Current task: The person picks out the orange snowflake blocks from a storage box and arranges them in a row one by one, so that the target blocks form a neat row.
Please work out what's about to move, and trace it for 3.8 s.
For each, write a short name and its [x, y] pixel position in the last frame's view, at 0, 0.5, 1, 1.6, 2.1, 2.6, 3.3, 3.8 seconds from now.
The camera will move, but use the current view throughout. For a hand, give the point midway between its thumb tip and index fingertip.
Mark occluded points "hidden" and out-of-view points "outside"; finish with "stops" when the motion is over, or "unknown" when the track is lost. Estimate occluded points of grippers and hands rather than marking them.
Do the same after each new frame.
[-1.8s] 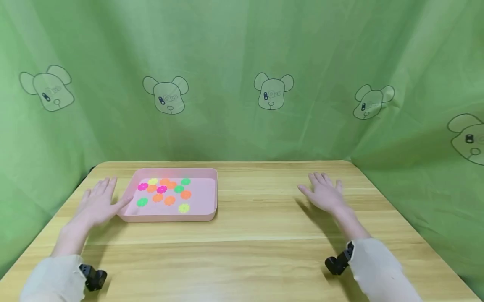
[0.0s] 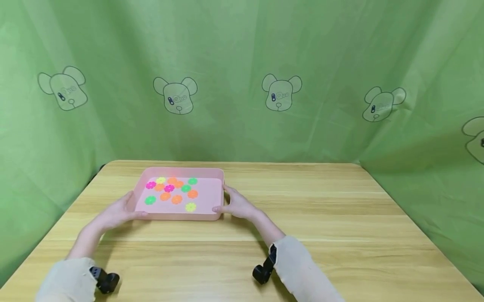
pink plastic tray: [180, 194] [182, 193] [194, 194] [213, 196] [227, 199] [240, 204] [249, 211] [251, 217]
left hand: [154, 200] [158, 199] [173, 200] [192, 201] [206, 204] [217, 208] [222, 213] [222, 221]
right hand: [230, 194] [231, 195] [244, 196] [265, 199] [279, 203] [294, 210] [305, 217] [309, 222]

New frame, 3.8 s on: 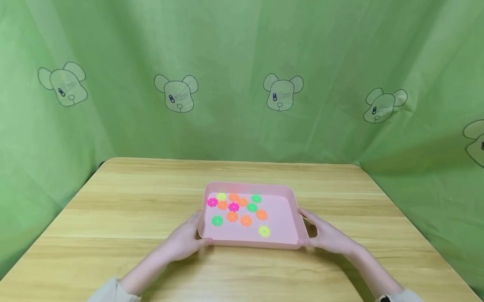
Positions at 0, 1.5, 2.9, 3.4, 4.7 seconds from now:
orange snowflake block: [262, 216] [262, 216] [263, 218] [264, 218] [274, 198]
left hand: [222, 220] [224, 210] [221, 219] stops
right hand: [309, 223] [295, 191] [275, 216] [278, 214] [287, 196]

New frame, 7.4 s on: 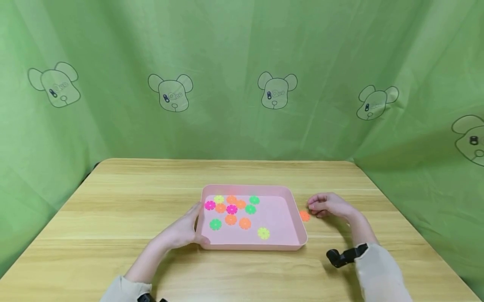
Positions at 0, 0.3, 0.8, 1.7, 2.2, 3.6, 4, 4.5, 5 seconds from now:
orange snowflake block: [241, 205] [241, 205] [241, 205] [241, 205] [241, 205] [240, 204] [241, 202] [246, 198] [257, 189]
right hand: [319, 205] [317, 194] [295, 182] [256, 194] [253, 199] [255, 203] [257, 201] [261, 198] [273, 189]

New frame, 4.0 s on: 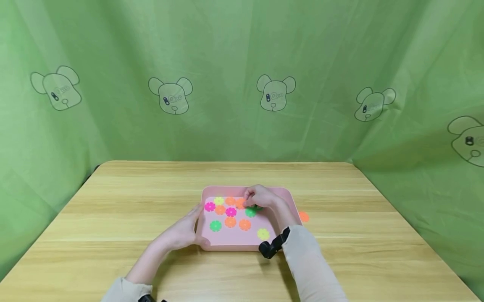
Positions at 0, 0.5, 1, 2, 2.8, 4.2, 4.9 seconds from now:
orange snowflake block: [240, 203] [246, 199] [256, 190] [308, 201] [315, 213] stops
right hand: [257, 202] [261, 199] [273, 190] [323, 200] [327, 211] stops

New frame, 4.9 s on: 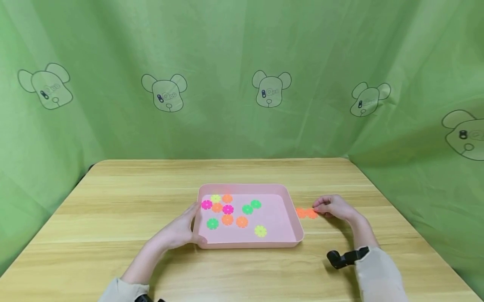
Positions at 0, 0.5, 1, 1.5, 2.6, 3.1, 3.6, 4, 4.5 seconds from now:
orange snowflake block: [242, 221] [242, 221] [242, 221] [242, 221] [242, 221] [242, 220] [240, 216] [239, 211] [244, 202]
right hand: [324, 207] [312, 188] [275, 180] [255, 193] [254, 220] [255, 218] [254, 212] [253, 208] [258, 199]

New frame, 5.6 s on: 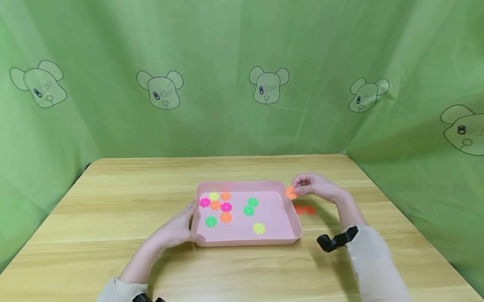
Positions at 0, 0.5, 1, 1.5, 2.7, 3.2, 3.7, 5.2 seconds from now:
orange snowflake block: [291, 193] [317, 198] [324, 205] [322, 209] stops
right hand: [305, 191] [329, 196] [336, 201] [332, 205] [334, 196] [321, 182] [291, 175] [241, 191]

